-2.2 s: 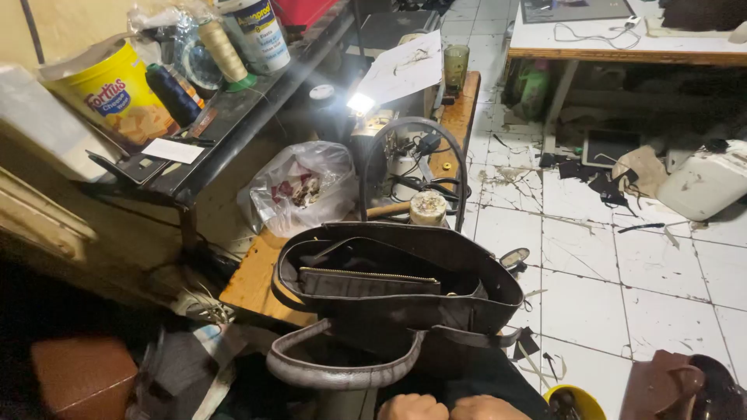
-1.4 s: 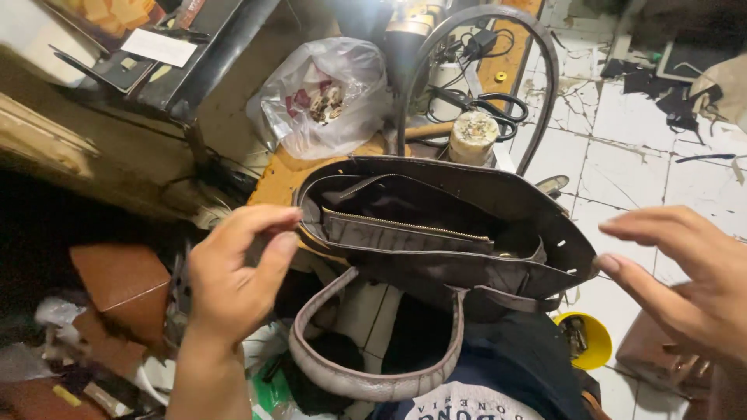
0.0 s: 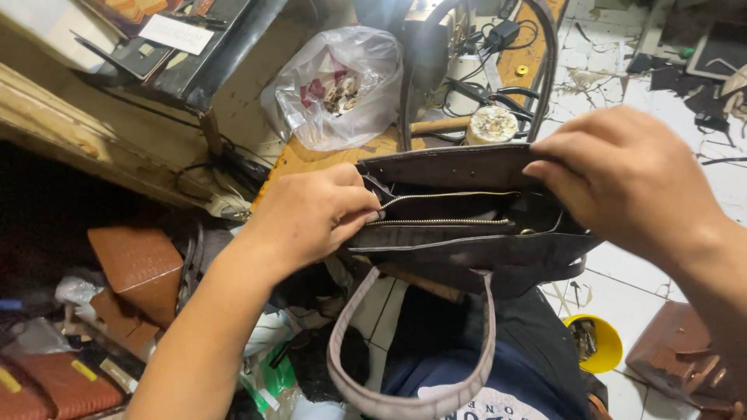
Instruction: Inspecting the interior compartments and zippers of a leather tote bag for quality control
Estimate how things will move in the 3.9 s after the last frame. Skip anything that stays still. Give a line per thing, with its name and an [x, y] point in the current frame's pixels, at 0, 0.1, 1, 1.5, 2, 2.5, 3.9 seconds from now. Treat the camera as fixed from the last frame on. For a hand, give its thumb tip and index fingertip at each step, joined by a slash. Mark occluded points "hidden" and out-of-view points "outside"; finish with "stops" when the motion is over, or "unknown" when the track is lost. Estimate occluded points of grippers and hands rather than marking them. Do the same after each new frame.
dark brown leather tote bag: [467, 222] [461, 223] [454, 228] [458, 233] [460, 232] [461, 232] [451, 221]
left hand: [374, 216]/[374, 210] [373, 220]/[373, 217] [362, 210]/[367, 180] [391, 207]/[396, 197] [397, 196]/[382, 195] [370, 182]/[361, 179] [363, 193]/[365, 174]
right hand: [531, 166]/[542, 148] [491, 196]/[489, 180] [470, 212]/[416, 195] [461, 216]/[416, 208] [456, 218]/[416, 211] [458, 219]/[419, 211] [461, 201]/[412, 190]

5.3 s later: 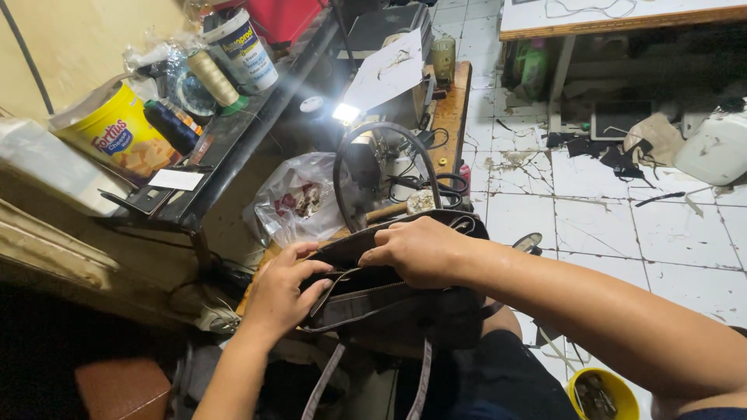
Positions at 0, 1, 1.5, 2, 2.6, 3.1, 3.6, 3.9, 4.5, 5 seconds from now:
dark brown leather tote bag: [391, 292] [400, 290] [398, 286] [399, 290] [398, 290] [400, 288] [400, 290] [400, 289] [401, 288] [406, 288]
left hand: [327, 284]/[331, 270] [334, 277]/[339, 268] [328, 275]/[334, 268] [330, 272]/[333, 263] [331, 274]/[334, 266] [333, 275]/[334, 267] [333, 274]/[332, 268] [330, 273]/[331, 267] [329, 271]/[331, 255] [334, 274]/[332, 266]
right hand: [388, 259]/[368, 265] [395, 271]/[388, 269] [353, 280]/[344, 276] [353, 280]/[347, 278] [348, 274]/[354, 266] [356, 264]/[361, 261] [354, 261]/[352, 260] [351, 263]/[341, 269] [349, 270]/[347, 264] [367, 263]/[364, 257]

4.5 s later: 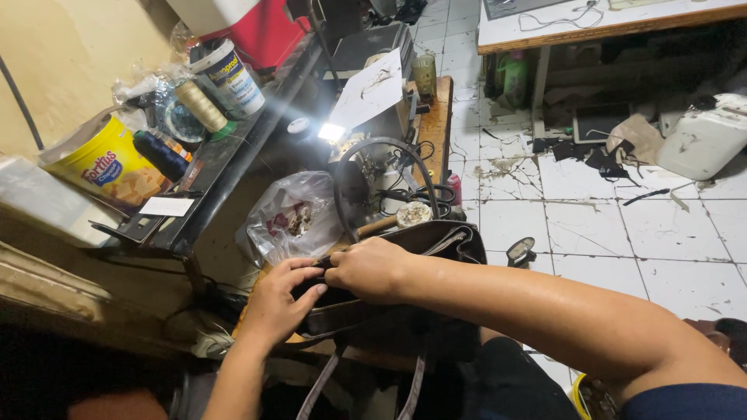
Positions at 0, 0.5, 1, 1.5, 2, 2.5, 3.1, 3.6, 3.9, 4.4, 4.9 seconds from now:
left hand: [321, 288]/[322, 272] [326, 290]/[323, 283] [321, 290]/[318, 283] [319, 278]/[314, 276] [255, 282]/[266, 278] [275, 290]/[292, 285] [306, 297]/[319, 291] [299, 272]/[315, 277] [318, 289]/[317, 286] [321, 279]/[317, 281] [319, 277]/[316, 281]
right hand: [340, 286]/[339, 280] [358, 278]/[355, 272] [351, 267]/[347, 258] [350, 265]/[348, 256] [345, 266]/[348, 263] [352, 279]/[354, 280] [352, 269]/[355, 269] [354, 266]/[354, 266] [351, 267]/[352, 266] stops

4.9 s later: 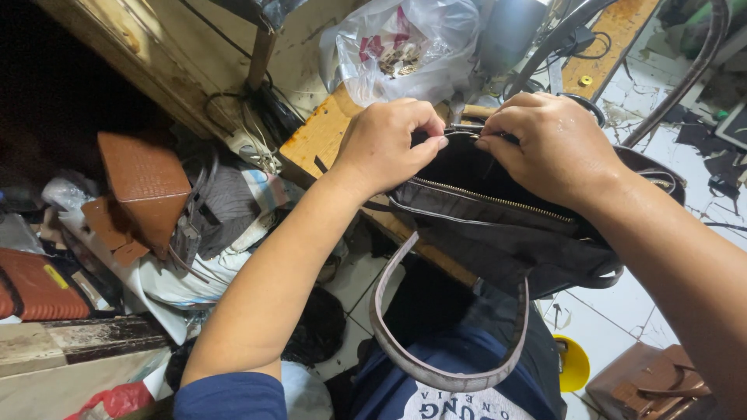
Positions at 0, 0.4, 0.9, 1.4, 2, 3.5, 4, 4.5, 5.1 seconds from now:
dark brown leather tote bag: [519, 212] [521, 214] [520, 217] [526, 219] [529, 217] [537, 219] [544, 217] [531, 217] [538, 219]
left hand: [442, 137]/[435, 140] [441, 138]/[434, 139] [429, 110]/[430, 113] [377, 137]/[392, 133] [386, 152]/[396, 142] [429, 184]/[445, 139] [457, 192]/[448, 120] [438, 193]/[430, 126] [466, 143]/[468, 121]
right hand: [481, 139]/[484, 138] [480, 139]/[484, 137] [481, 138]/[489, 138] [497, 135]/[499, 134] [503, 138]/[502, 136] [559, 113]/[560, 105] [565, 107]/[566, 99] [540, 114]/[541, 107] [514, 131]/[512, 128]

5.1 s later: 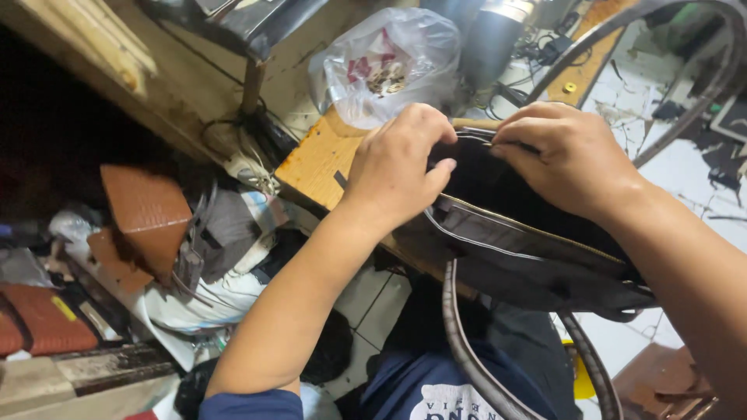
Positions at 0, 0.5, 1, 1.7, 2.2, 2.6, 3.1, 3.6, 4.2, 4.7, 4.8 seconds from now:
dark brown leather tote bag: [525, 233] [547, 238] [551, 234] [545, 235] [542, 237] [548, 237] stops
left hand: [449, 163]/[449, 142] [460, 160]/[453, 146] [459, 147]/[454, 148] [435, 131]/[452, 131] [430, 133]/[437, 125] [468, 156]/[464, 132] [464, 148]/[461, 136] [462, 149]/[458, 141] [457, 147]/[455, 147] [462, 145]/[459, 145] [462, 144]/[458, 144]

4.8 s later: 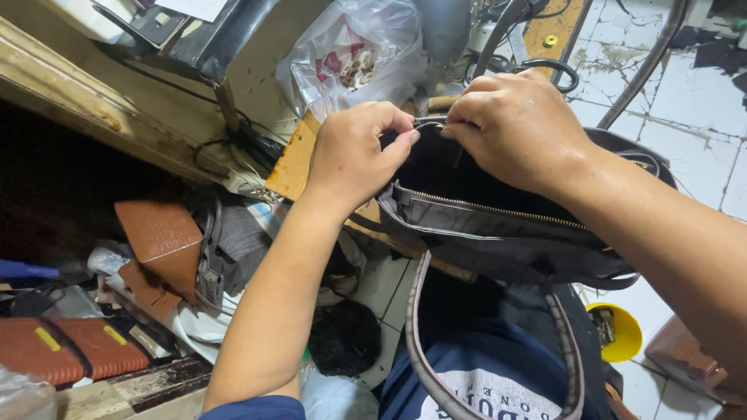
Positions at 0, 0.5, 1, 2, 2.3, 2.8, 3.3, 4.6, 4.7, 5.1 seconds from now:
dark brown leather tote bag: [517, 210] [518, 210] [517, 211] [511, 214] [514, 210] [514, 210] [512, 211] [507, 214] [499, 210] [494, 196]
left hand: [412, 133]/[408, 133] [410, 132]/[403, 137] [400, 136]/[387, 126] [380, 123]/[407, 115] [416, 143]/[418, 124] [417, 143]/[416, 132] [420, 141]/[415, 130] [410, 146]/[404, 147] [404, 142]/[400, 141] [384, 146]/[379, 149]
right hand: [446, 130]/[454, 132] [449, 130]/[452, 135] [444, 132]/[450, 136] [447, 132]/[452, 132] [446, 133]/[452, 135] [444, 135]/[450, 136] [441, 134]/[452, 135] [427, 168]/[433, 140] [434, 167]/[426, 112] [701, 146]/[712, 99]

